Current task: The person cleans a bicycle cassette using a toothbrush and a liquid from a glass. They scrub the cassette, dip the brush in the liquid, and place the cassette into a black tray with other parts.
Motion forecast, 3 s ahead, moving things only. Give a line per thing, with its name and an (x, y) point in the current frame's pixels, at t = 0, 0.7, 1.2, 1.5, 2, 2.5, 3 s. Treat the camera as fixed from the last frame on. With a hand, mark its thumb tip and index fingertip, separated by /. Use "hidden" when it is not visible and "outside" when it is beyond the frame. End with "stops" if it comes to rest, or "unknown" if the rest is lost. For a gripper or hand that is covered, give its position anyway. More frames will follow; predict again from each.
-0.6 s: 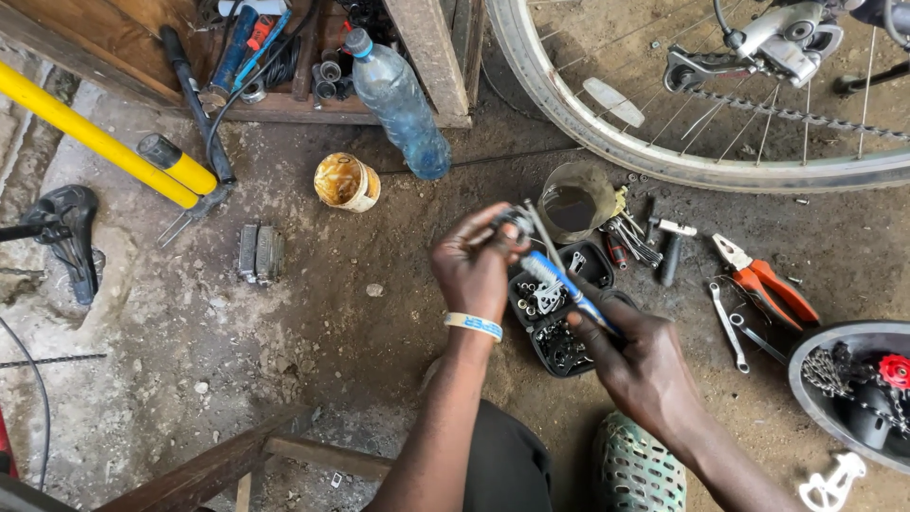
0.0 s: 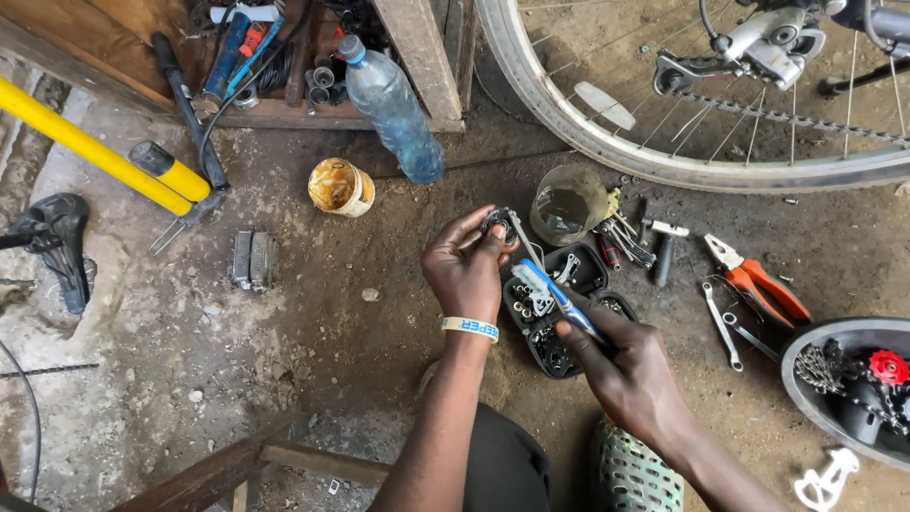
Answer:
blue and white toothbrush: (563, 302) (569, 305) (674, 295) (659, 253) (570, 203) (589, 216) (526, 231)
orange-handled screwdriver: (550, 282) (554, 284) (683, 304) (705, 320) stops
right hand: (562, 331)/(557, 290) (571, 336)/(568, 305) (671, 322)/(689, 296) (675, 283)/(679, 257) (582, 217)/(591, 214) (620, 236)/(620, 215) (554, 252)/(547, 246)

